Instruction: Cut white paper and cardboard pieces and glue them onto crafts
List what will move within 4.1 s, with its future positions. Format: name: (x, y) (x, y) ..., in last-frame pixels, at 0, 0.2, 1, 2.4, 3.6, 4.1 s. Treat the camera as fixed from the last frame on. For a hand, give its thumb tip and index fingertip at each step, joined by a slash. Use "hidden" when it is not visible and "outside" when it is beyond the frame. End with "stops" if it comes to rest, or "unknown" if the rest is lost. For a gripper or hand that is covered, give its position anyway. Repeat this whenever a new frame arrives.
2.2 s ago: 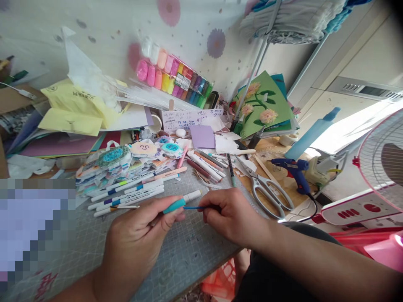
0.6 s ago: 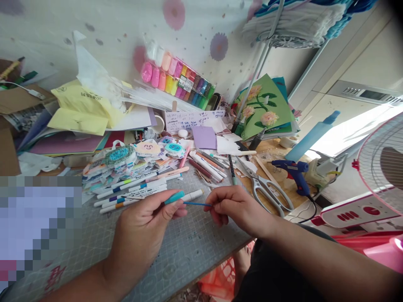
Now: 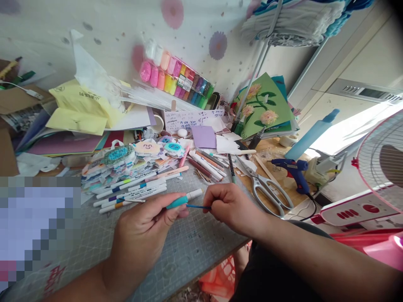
teal marker cap: (178, 202) (174, 199) (173, 195) (177, 194) stops
thin blue paintbrush: (191, 206) (190, 203) (189, 204) (192, 203) (194, 201) (197, 200)
left hand: (180, 206)/(184, 197) (179, 201)/(181, 194) (184, 196)/(181, 193) (187, 197)/(186, 196) stops
right hand: (216, 209)/(207, 214) (219, 206)/(211, 211) (210, 217)/(224, 221) (229, 226)/(222, 230) (237, 245)/(226, 222) outside

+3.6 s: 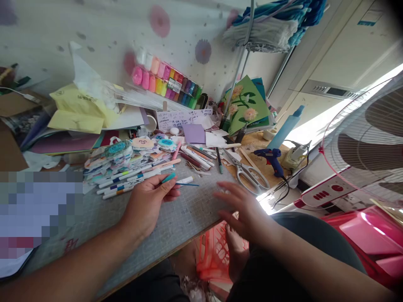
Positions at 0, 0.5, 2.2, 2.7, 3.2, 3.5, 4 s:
teal marker cap: (168, 178) (175, 172) hidden hidden (186, 210) (191, 213) (175, 193)
thin blue paintbrush: (184, 184) (186, 184) (195, 165) (194, 163) (196, 175) (184, 169) (184, 169)
right hand: (219, 214)/(211, 198) outside (206, 178)/(209, 185) (199, 173)/(210, 181) (206, 182)/(213, 185) (192, 193)/(180, 183) (177, 174)/(171, 179)

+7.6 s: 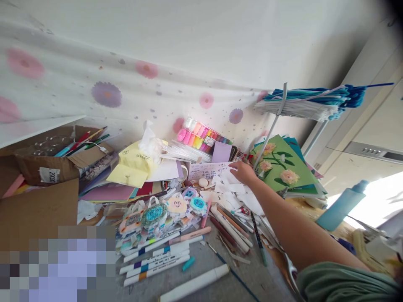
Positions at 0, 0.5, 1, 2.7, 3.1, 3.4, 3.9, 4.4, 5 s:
white textured paper square: (254, 201) (254, 201) (254, 201) (254, 201) (264, 221) (255, 295) (237, 288) (230, 211) (230, 211)
right hand: (229, 171)/(229, 167) (243, 238)/(236, 223) (243, 238)/(236, 226) (259, 209)/(256, 207) (276, 210)/(279, 204) (259, 258)/(254, 236) (244, 266)/(233, 232) (241, 197)/(242, 187) (175, 207)/(170, 204)

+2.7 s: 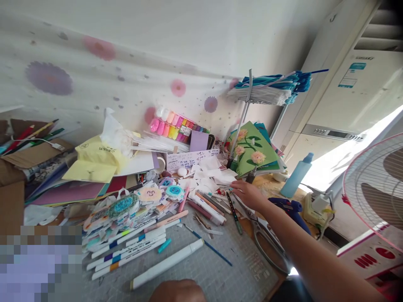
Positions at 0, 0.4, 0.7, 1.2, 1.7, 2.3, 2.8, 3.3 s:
white textured paper square: (225, 177) (231, 195) (220, 254) (207, 255) (205, 194) stops
brown cardboard sheet: (11, 206) (11, 206) (11, 206) (11, 206) (11, 206) (11, 206) outside outside
right hand: (231, 188)/(230, 187) (240, 184)/(243, 180) (222, 226)/(220, 210) (212, 236)/(205, 211) (215, 181)/(217, 171) (145, 196)/(140, 195) outside (45, 215)/(32, 206)

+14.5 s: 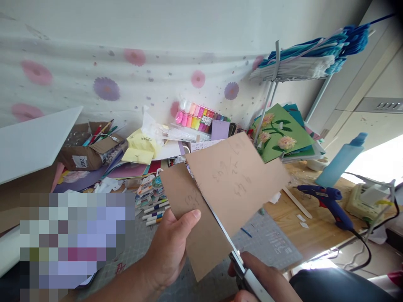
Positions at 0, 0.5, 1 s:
brown cardboard sheet: (217, 193) (206, 207) (209, 214)
left hand: (202, 209)/(200, 192) (201, 206)/(205, 203) (207, 214)/(207, 197)

